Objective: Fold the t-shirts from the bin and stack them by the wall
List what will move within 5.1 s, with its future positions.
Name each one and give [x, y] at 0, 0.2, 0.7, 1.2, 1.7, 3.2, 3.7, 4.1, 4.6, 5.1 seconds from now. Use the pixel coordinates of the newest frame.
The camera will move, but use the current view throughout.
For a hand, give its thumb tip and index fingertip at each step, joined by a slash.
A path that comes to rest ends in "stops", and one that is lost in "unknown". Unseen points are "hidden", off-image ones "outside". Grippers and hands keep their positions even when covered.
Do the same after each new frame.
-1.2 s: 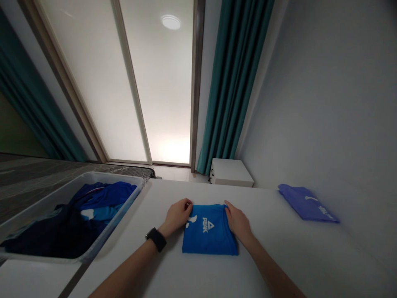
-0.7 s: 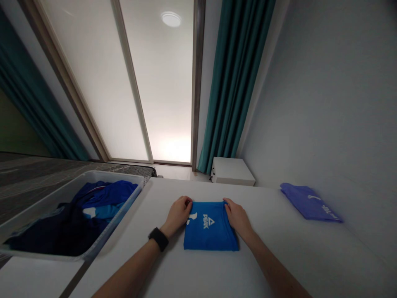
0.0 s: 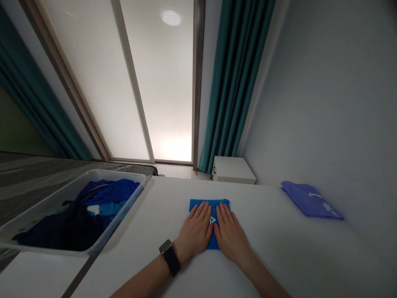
blue t-shirt with white PEAK logo: [212, 223] [212, 223] [213, 227] [219, 229] stops
left hand: [212, 226]/[214, 209] [209, 223]/[210, 206] [194, 209]/[197, 208] [193, 223]/[193, 226] [193, 200]/[196, 197] [195, 204]/[196, 201] [205, 213]/[209, 204] [215, 228]/[214, 207] [205, 216]/[205, 202] [199, 209]/[194, 212]
right hand: [217, 224]/[217, 207] [217, 223]/[219, 207] [219, 220]/[212, 204] [232, 204]/[228, 196] [236, 213]/[234, 205] [201, 202]/[200, 199] [228, 215]/[221, 204] [221, 227]/[219, 210] [235, 219]/[232, 208] [233, 209]/[235, 215]

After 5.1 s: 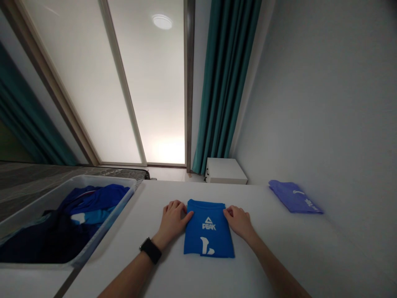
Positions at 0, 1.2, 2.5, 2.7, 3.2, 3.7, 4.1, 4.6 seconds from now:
blue t-shirt with white PEAK logo: [208, 228] [208, 230] [247, 220] [276, 220] [309, 199] [300, 189] [301, 192] [298, 188]
left hand: [191, 212]/[186, 215] [212, 214]/[214, 204] [227, 203]/[224, 201] [248, 203]/[243, 200] [277, 189]/[274, 188] [274, 184]/[270, 183] [279, 183]/[273, 183] [277, 183]/[271, 182]
right hand: [224, 210]/[226, 215] [215, 211]/[212, 205] [252, 204]/[247, 203] [275, 204]/[268, 201] [302, 188]/[297, 187] unknown

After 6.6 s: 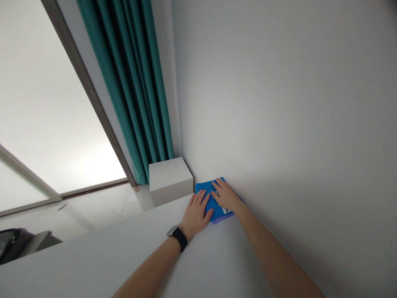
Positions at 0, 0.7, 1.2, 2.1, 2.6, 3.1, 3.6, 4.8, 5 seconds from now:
left hand: [212, 209]/[211, 194] [213, 211]/[208, 192] [214, 227]/[204, 199] [211, 219]/[204, 196] [206, 204]/[201, 190] [194, 215]/[192, 200] [121, 265]/[128, 243] outside outside
right hand: [212, 192]/[212, 182] [210, 194]/[211, 183] [215, 213]/[211, 197] [221, 220]/[210, 204] [220, 206]/[220, 192] [207, 212]/[205, 197] [156, 248]/[150, 231] outside outside

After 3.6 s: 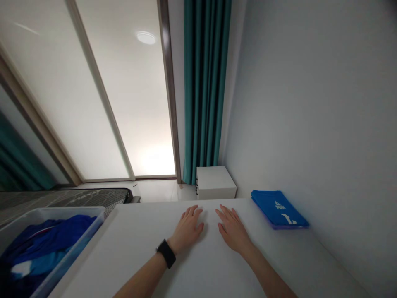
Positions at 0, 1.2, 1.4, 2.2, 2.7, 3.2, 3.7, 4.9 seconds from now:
dark navy t-shirt with patterned sleeves: [6, 277] [6, 277] [6, 277] [6, 277] [6, 277] outside [5, 275] [176, 253]
left hand: [200, 224]/[203, 212] [144, 276]/[153, 272] [143, 280]/[153, 274] outside outside outside outside [146, 242]/[146, 246]
right hand: [222, 224]/[216, 211] [173, 272]/[168, 258] [172, 274]/[167, 261] [120, 279]/[117, 268] [6, 295]/outside outside [0, 260]/[17, 262] unknown

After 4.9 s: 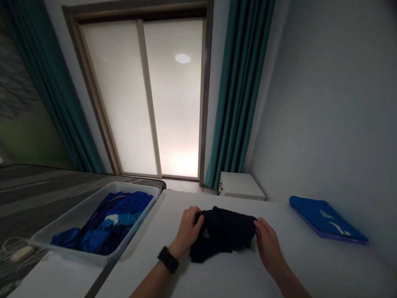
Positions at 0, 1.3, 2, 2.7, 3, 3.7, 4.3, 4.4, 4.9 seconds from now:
dark navy t-shirt with patterned sleeves: [223, 231] [236, 236] [230, 239] [221, 243] [223, 242] [241, 238] [241, 262] [239, 256] [242, 259]
left hand: [202, 214]/[201, 217] [213, 237]/[213, 243] [218, 244]/[216, 246] [203, 215]/[199, 223] [202, 216]/[199, 222] [193, 184]/[190, 188] [216, 212]/[210, 214] [214, 225]/[211, 220] [211, 226]/[210, 225]

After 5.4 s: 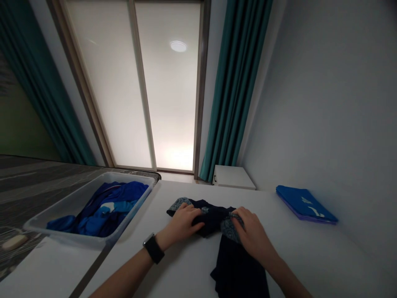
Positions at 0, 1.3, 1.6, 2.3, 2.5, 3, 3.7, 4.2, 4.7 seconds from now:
dark navy t-shirt with patterned sleeves: [228, 238] [217, 191] [216, 182] [214, 186] [215, 165] [212, 213] [212, 219] [213, 219] [211, 223]
left hand: [202, 223]/[200, 221] [182, 181]/[188, 179] [180, 170]/[179, 161] unknown
right hand: [233, 217]/[232, 222] [230, 196]/[224, 192] [241, 173]/[236, 171] [232, 186]/[230, 189] [247, 176]/[241, 173] [263, 236]/[249, 225] [267, 241]/[258, 237] [250, 249]/[237, 237] [236, 231]/[228, 229]

